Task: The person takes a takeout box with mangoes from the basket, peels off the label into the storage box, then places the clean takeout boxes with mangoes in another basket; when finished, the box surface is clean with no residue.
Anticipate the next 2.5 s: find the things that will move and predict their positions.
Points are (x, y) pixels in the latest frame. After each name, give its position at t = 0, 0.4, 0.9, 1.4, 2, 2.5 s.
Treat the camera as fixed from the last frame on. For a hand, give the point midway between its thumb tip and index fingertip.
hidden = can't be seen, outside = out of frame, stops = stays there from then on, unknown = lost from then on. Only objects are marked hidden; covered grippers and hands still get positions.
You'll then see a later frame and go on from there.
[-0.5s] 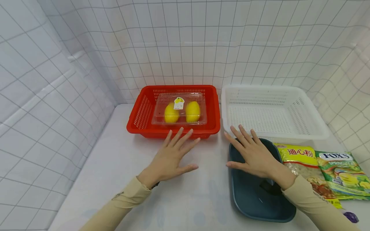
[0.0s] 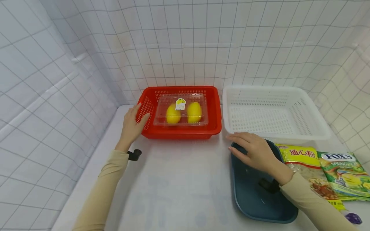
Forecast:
clear plastic takeout box with two mangoes: (181, 110) (181, 110) (181, 110) (180, 111) (178, 111) (188, 104)
white and yellow mango label sticker: (180, 104) (180, 104) (180, 104) (180, 104) (177, 105) (186, 97)
right hand: (222, 145) (215, 132) (194, 106) (191, 104) (192, 106) (201, 97)

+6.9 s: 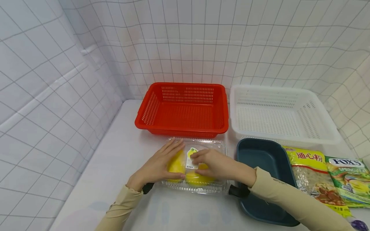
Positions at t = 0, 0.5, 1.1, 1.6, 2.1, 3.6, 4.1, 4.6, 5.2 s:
white and yellow mango label sticker: (192, 158) (191, 159) (191, 159) (191, 158) (191, 158) (191, 154) (190, 153) (190, 151) (191, 150)
right hand: (187, 169) (189, 169) (187, 167) (187, 167) (187, 168) (188, 161) (189, 160) (189, 156) (191, 153)

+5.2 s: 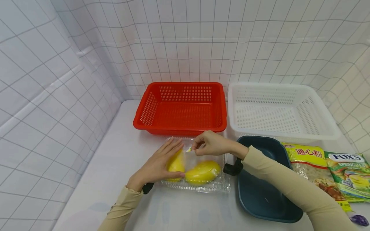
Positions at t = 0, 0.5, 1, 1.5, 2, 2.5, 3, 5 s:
white and yellow mango label sticker: (190, 150) (190, 150) (190, 150) (190, 150) (230, 142) (256, 151) (256, 170) (257, 174)
right hand: (190, 153) (188, 154) (188, 154) (190, 155) (228, 145) (253, 150) (255, 177) unknown

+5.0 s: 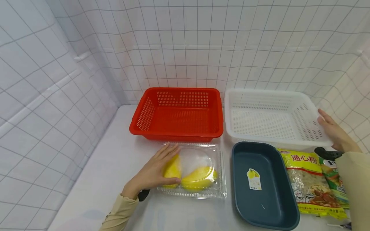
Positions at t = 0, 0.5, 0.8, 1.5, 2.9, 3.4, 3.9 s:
clear plastic takeout box with two mangoes: hidden (190, 170) (190, 170) (191, 172) (262, 117) stops

